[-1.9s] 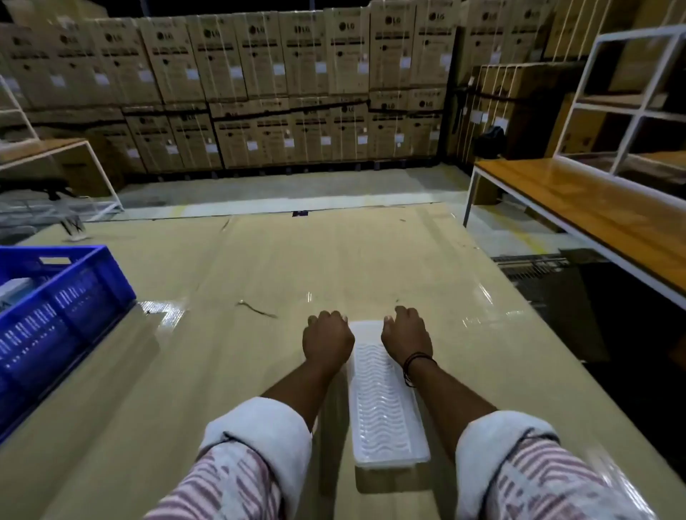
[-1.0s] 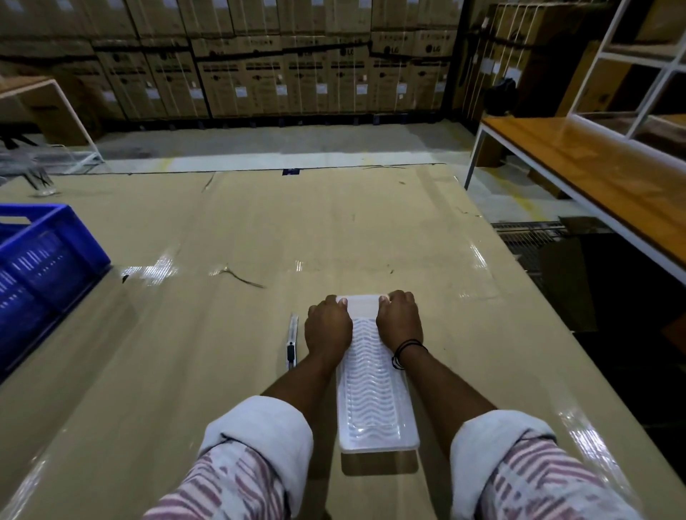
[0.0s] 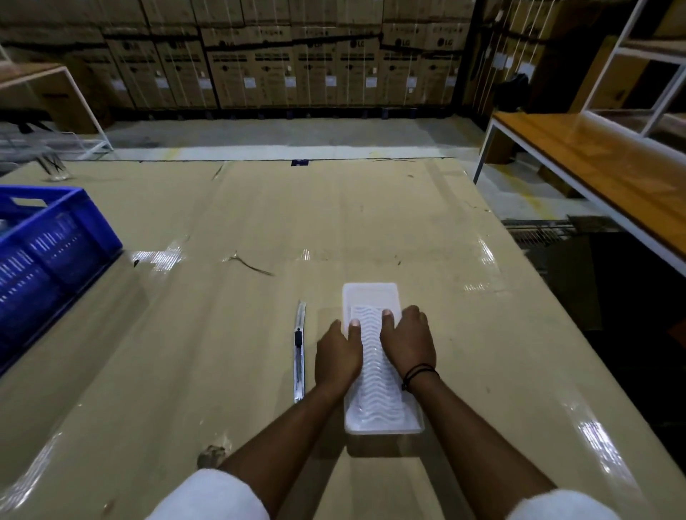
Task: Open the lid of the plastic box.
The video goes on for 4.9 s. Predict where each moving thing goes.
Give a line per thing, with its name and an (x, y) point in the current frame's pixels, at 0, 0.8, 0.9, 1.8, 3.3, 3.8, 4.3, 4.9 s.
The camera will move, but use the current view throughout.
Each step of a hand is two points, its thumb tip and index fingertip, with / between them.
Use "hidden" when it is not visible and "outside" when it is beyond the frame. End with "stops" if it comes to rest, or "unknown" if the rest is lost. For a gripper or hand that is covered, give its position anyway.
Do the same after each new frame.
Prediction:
translucent plastic lid: (377, 352) (375, 350) (374, 349) (377, 346) (382, 337) (378, 345) (416, 343) (438, 361)
left hand: (355, 319)/(351, 326) (358, 356)/(358, 357) (362, 366)/(359, 360) (365, 368)/(356, 357) (343, 373)/(363, 400) (344, 381)/(366, 382) (356, 382)/(366, 371) (370, 386)/(368, 371)
right hand: (389, 310)/(403, 318) (398, 340)/(409, 348) (396, 351)/(407, 359) (396, 352)/(409, 358) (345, 351)/(379, 357) (342, 363)/(386, 363) (414, 335)/(402, 344) (472, 378)/(466, 357)

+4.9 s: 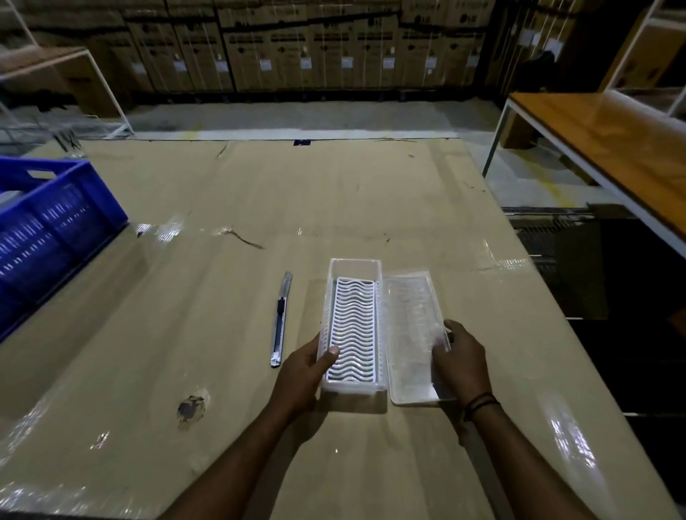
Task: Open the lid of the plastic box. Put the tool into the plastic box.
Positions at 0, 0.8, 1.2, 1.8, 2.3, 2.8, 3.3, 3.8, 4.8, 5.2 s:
translucent plastic lid: (416, 335) (402, 332) stops
silver and black utility knife: (281, 317) (281, 317) (281, 317) (280, 317) (282, 314) (286, 311) (284, 315) (280, 322) (332, 312) (342, 322)
left hand: (337, 348)/(338, 336) (322, 338)/(333, 331) (298, 368)/(306, 376) (276, 350)/(268, 339) (270, 344)/(280, 344) (273, 343)/(281, 338) (273, 336)/(283, 335) (269, 331)/(279, 329) (300, 320)/(304, 316) (325, 333)/(323, 327)
right hand: (439, 347)/(436, 328) (362, 307)/(363, 289) (281, 311)/(287, 308) (267, 313)/(286, 291) (270, 305)/(282, 309) (281, 289)/(277, 302) (280, 311)/(275, 300) (273, 330)/(273, 307) (332, 336)/(334, 288) (342, 332)/(345, 295)

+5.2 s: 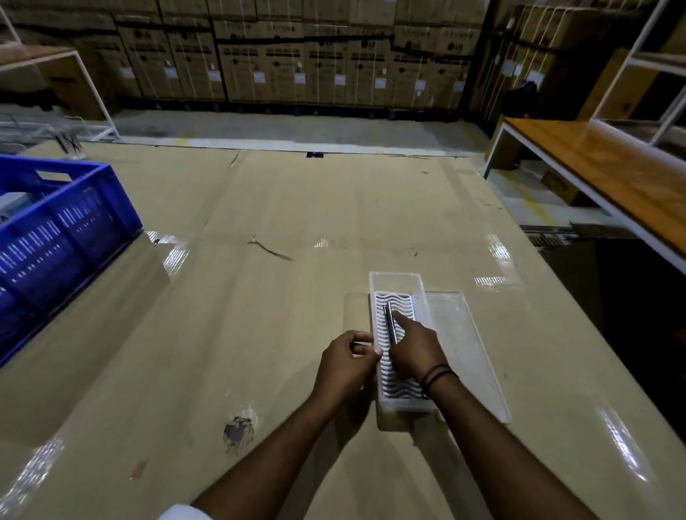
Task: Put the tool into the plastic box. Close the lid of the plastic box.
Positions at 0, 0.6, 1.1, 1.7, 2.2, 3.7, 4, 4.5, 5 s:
translucent plastic lid: (460, 350) (460, 350) (460, 350) (460, 350) (460, 350) (460, 344) (450, 335) (407, 332) (403, 338)
right hand: (397, 347)/(394, 310) (404, 336)/(400, 316) (446, 356)/(481, 348) (446, 337)/(461, 320) (383, 349)/(384, 346) (463, 338)/(473, 340) (439, 309)/(443, 304) (379, 330)/(385, 325) (410, 330)/(432, 318)

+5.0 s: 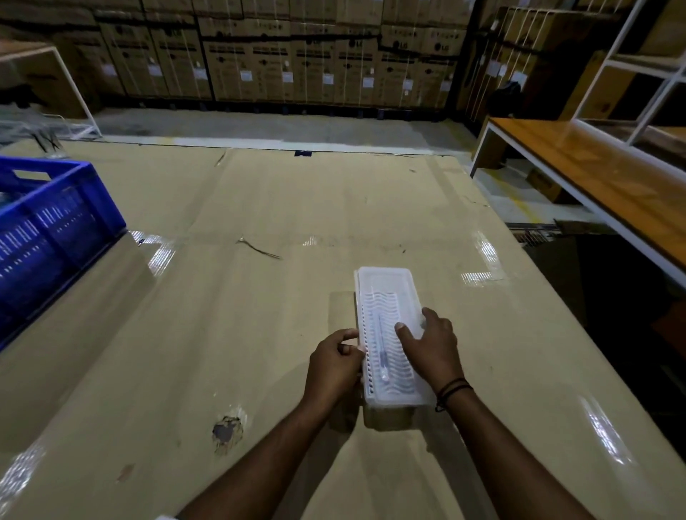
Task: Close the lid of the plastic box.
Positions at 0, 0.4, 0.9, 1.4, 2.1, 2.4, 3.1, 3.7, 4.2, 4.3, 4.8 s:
left hand: (360, 344)/(362, 332) (360, 346)/(363, 326) (371, 349)/(366, 330) (370, 367)/(365, 360) (359, 295)/(358, 308) (355, 271)/(354, 283) (357, 263)/(352, 277) (357, 267)/(353, 286) (359, 298)/(361, 320) (360, 298)/(362, 320) (358, 329)/(359, 353)
right hand: (399, 325)/(420, 313) (405, 323)/(416, 315) (401, 323)/(412, 325) (422, 347)/(419, 353) (413, 293)/(414, 305) (407, 269)/(407, 285) (404, 262)/(401, 280) (407, 268)/(407, 290) (414, 301)/(412, 320) (414, 301)/(412, 319) (412, 329)/(416, 335)

